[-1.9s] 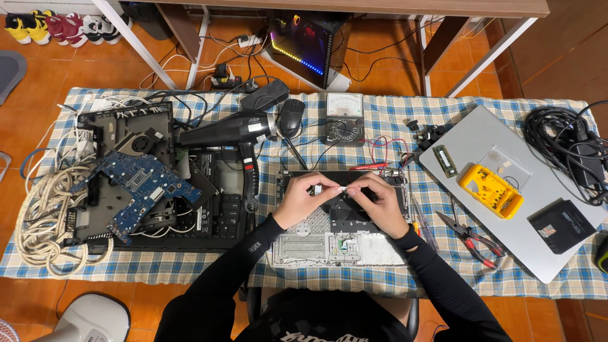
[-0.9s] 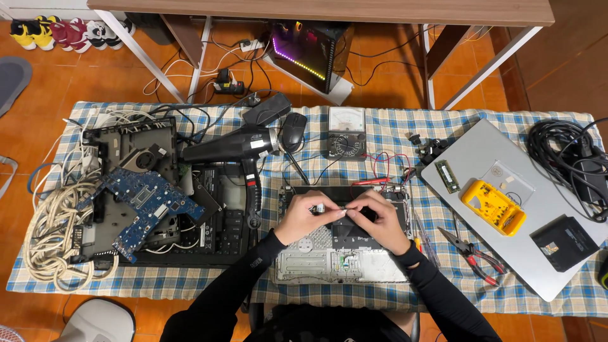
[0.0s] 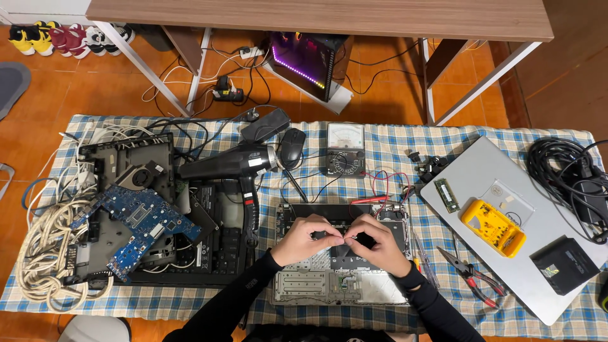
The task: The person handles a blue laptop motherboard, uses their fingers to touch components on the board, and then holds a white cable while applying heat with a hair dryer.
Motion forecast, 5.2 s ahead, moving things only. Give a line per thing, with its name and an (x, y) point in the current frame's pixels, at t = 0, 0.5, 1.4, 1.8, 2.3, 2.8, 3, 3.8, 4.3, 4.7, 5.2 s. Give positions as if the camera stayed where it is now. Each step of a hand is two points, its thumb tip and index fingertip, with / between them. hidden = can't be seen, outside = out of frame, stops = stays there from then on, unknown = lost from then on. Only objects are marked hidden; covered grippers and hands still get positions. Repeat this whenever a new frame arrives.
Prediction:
white flat ribbon cable: (334, 237) (336, 238) (344, 242) (342, 240) (335, 232) (334, 230) (336, 232) (334, 226) (329, 224) stops
left hand: (339, 243)/(340, 239) (341, 246)/(341, 245) (338, 238)/(338, 249) (339, 239)/(340, 249) (340, 240)/(342, 236) (339, 239)/(338, 235) (340, 238)/(339, 233) (338, 234)/(337, 225) (337, 229)/(336, 224) stops
right hand: (348, 242)/(348, 237) (348, 245)/(345, 240) (350, 246)/(344, 238) (348, 246)/(347, 239) (348, 242)/(350, 236) (348, 241)/(349, 235) (348, 238)/(349, 233) (352, 233)/(349, 224) (352, 237)/(345, 224) stops

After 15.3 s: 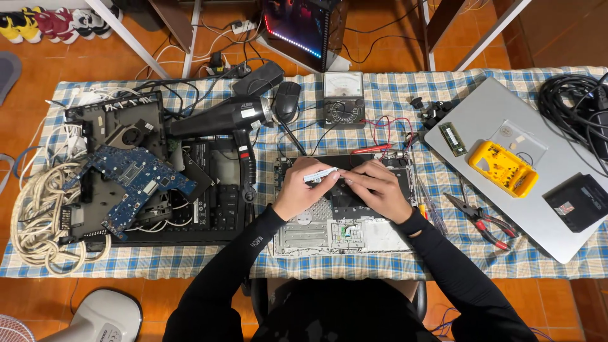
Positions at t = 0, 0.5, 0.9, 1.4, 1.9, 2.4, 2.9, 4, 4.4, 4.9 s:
white flat ribbon cable: (326, 172) (326, 172) (325, 171) (326, 168) (326, 166) (324, 169) (322, 171) (323, 163) (323, 159) (327, 166)
left hand: (336, 176)/(335, 170) (336, 176)/(336, 170) (336, 175)/(336, 168) (337, 171)/(337, 166) (335, 169)/(335, 165) (333, 172)/(334, 168) (332, 174)/(332, 170) (329, 169)/(334, 162) (326, 165)/(331, 159) (331, 171)/(336, 165)

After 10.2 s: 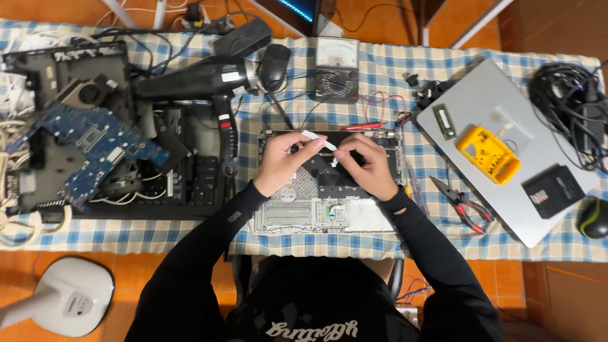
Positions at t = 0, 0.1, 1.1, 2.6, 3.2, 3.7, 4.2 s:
white flat ribbon cable: (325, 143) (324, 143) (124, 74) (246, 92) (238, 84) (248, 88) (248, 87)
black hair dryer: (210, 80) (210, 80) (194, 75) (373, 101) (366, 104) (369, 103) (372, 103)
left hand: (319, 147)/(323, 141) (318, 146)/(323, 140) (128, 81)/(100, 63) (253, 99)/(255, 89) (241, 91)/(248, 84) (253, 94)/(253, 78) (253, 94)/(255, 82)
right hand: (337, 155)/(340, 153) (337, 155)/(339, 153) (190, 114)/(220, 118) (353, 145)/(351, 135) stops

